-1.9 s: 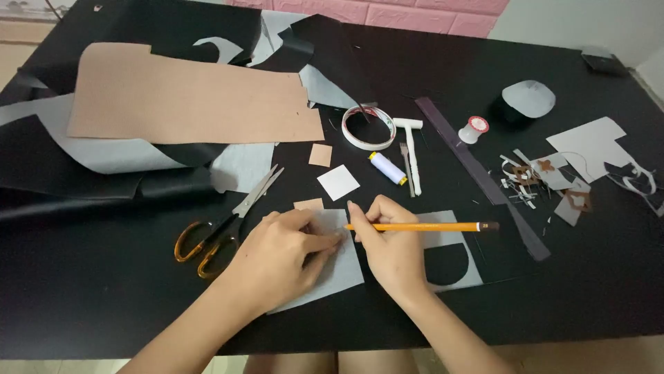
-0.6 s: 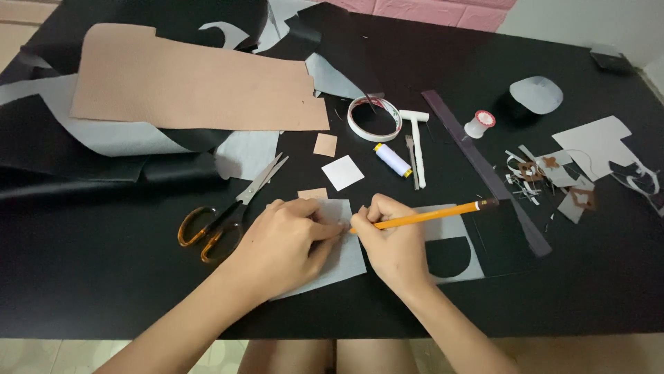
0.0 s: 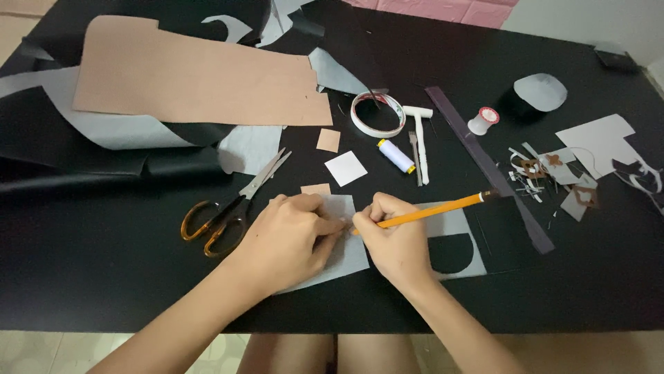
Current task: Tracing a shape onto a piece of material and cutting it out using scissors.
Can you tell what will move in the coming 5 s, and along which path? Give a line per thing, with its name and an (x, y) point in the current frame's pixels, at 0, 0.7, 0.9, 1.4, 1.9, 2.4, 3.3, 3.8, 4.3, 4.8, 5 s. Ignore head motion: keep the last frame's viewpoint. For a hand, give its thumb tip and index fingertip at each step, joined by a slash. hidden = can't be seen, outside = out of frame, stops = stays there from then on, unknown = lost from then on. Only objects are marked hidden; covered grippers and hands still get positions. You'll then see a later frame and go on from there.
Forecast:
orange pencil: (425, 213) (423, 213) (420, 214) (420, 215) (422, 214) (441, 212) (426, 217) (423, 218) (427, 218) stops
small gray flower template: (344, 222) (343, 223) hidden hidden hidden hidden (302, 157) stops
left hand: (334, 234)/(335, 238) (334, 235)/(338, 237) (334, 234)/(337, 240) (327, 229)/(333, 243) (330, 230)/(333, 246) (297, 215)/(298, 220) (337, 234)/(335, 202) (340, 237)/(335, 201) stops
right hand: (365, 215)/(365, 231) (360, 219)/(364, 236) (357, 218)/(363, 235) (348, 213)/(360, 237) (359, 219)/(363, 236) (374, 189)/(378, 217) (357, 197)/(361, 217) (351, 199)/(354, 217) (355, 196)/(358, 215) (360, 196)/(362, 215) (367, 197)/(366, 218)

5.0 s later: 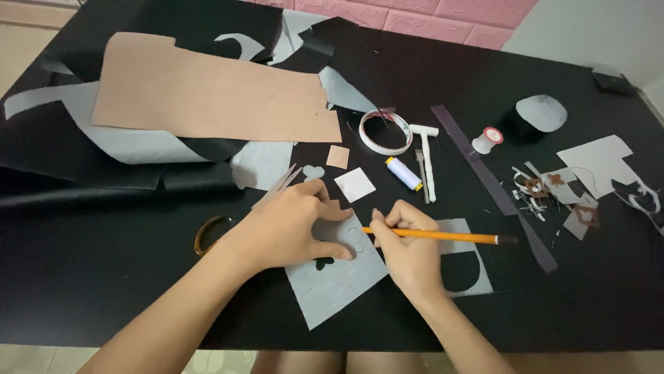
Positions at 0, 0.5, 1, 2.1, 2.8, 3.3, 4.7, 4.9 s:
orange pencil: (439, 235) (442, 230) (442, 231) (370, 190) (362, 205) stops
gray and black leather piece with flower cutout: (332, 266) (333, 266) (333, 266) (323, 225) (345, 158) (361, 132) (340, 144) (341, 146)
left hand: (351, 255)/(345, 216) (350, 254)/(345, 215) (352, 255)/(345, 215) (324, 195)/(337, 176) (326, 185)/(335, 160) (334, 175)/(287, 92) (324, 163)/(325, 174) (324, 166)/(325, 174)
right hand: (376, 214)/(375, 234) (385, 216)/(381, 234) (387, 222)/(386, 241) (371, 226)/(374, 197) (351, 127)/(336, 154) (366, 145)/(358, 150) (341, 168)/(346, 169) (343, 174)/(345, 170)

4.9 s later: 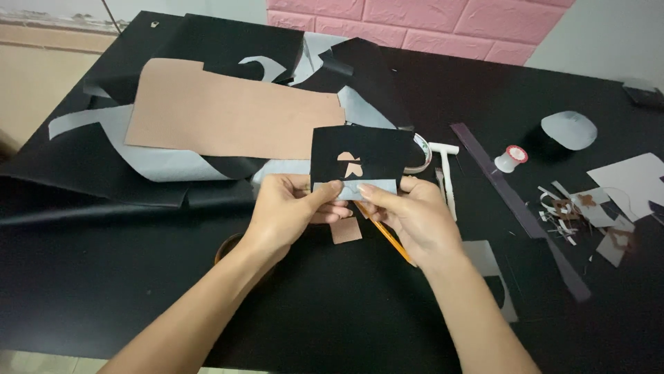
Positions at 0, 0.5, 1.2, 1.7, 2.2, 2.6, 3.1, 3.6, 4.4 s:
gray and black leather piece with flower cutout: (359, 164) (361, 164) (347, 165) (342, 165) (341, 171) (277, 111) (285, 115) (296, 123) (340, 150)
scissors with amber handles: hidden hidden hidden hidden hidden (287, 220) (321, 248) (382, 172) (410, 168)
left hand: (341, 184)/(343, 192) (343, 189)/(345, 194) (355, 201)/(355, 193) (349, 206)/(350, 193) (343, 203)/(342, 193) (292, 137)/(294, 145) (297, 144)/(294, 160) (308, 165)/(301, 160) (341, 173)/(350, 183)
right hand: (360, 192)/(363, 188) (362, 194)/(369, 183) (357, 192)/(377, 166) (358, 194)/(359, 180) (359, 194)/(361, 176) (246, 275)/(240, 264) (332, 294)/(340, 266) (354, 193)/(369, 172) (355, 184)/(392, 167)

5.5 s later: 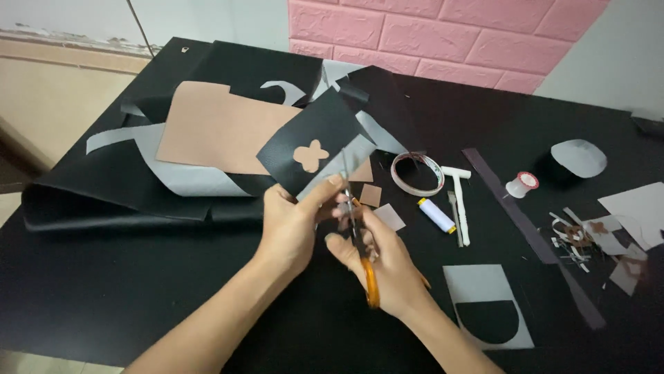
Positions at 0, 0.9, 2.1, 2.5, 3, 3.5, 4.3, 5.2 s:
gray and black leather piece with flower cutout: (316, 149) (326, 158) (326, 156) (326, 158) (322, 165) (346, 150) (355, 156) (364, 158)
left hand: (338, 177)/(341, 191) (350, 186)/(345, 200) (349, 195)/(342, 195) (343, 199)/(336, 198) (333, 204)/(327, 195) (344, 178)/(350, 193) (346, 183)/(342, 198) (331, 167)/(335, 177)
right hand: (327, 235)/(326, 216) (338, 227)/(334, 216) (336, 234)/(344, 233) (344, 241)/(351, 243) (337, 252)/(348, 249) (332, 227)/(342, 234) (336, 241)/(347, 243) (338, 244)/(350, 244)

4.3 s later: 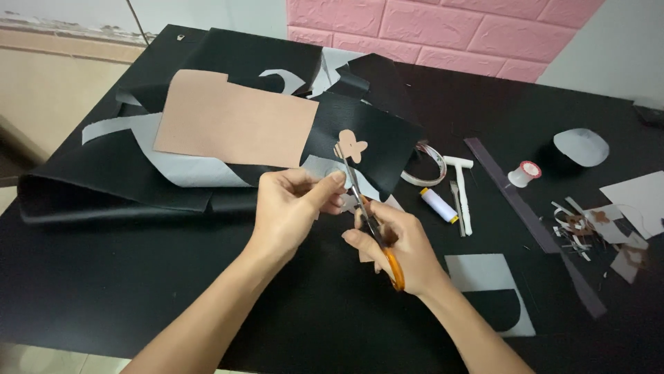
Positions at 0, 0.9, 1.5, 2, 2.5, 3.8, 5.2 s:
gray and black leather piece with flower cutout: (357, 145) (366, 148) (362, 160) (362, 163) (360, 164) (370, 166) (370, 155)
scissors with amber handles: (365, 211) (366, 211) (366, 221) (364, 225) (362, 225) (363, 220) (363, 212)
left hand: (348, 173)/(344, 188) (333, 157)/(336, 167) (331, 163)/(337, 177) (324, 157)/(335, 183) (320, 154)/(332, 177) (335, 188)/(307, 159) (350, 185)/(306, 178)
right hand: (338, 232)/(349, 234) (340, 235)/(352, 235) (343, 245)/(352, 242) (342, 249)/(350, 247) (341, 251)/(350, 249) (342, 245)/(346, 242) (347, 228)/(341, 238)

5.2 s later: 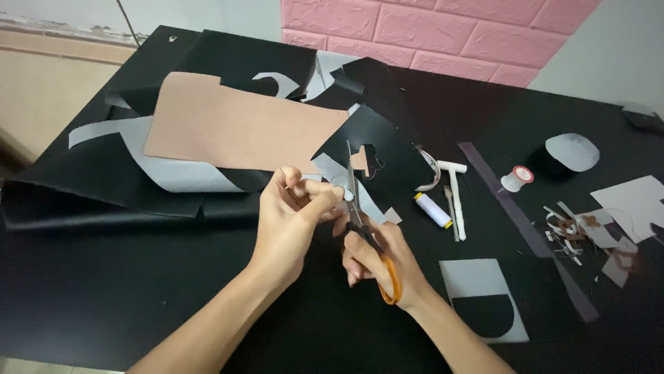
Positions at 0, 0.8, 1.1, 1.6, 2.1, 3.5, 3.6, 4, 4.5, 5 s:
gray and black leather piece with flower cutout: (365, 161) (365, 161) (360, 159) (357, 158) (359, 154) (365, 164) (364, 165) (371, 168) (373, 171) (372, 181)
left hand: (345, 191)/(300, 183) (338, 189)/(299, 192) (334, 190)/(294, 191) (332, 190)/(294, 187) (348, 179)/(339, 184) (342, 189)/(343, 194) (341, 190)/(345, 197) (343, 196)/(347, 203) (342, 196)/(344, 200) (335, 202)/(337, 204)
right hand: (341, 234)/(336, 243) (333, 234)/(330, 231) (332, 234)/(332, 232) (330, 236)/(339, 243) (325, 233)/(340, 240) (339, 242)/(347, 240) (339, 245)/(349, 240) (343, 251)/(347, 238) (342, 248)/(349, 241) (339, 252)/(348, 249)

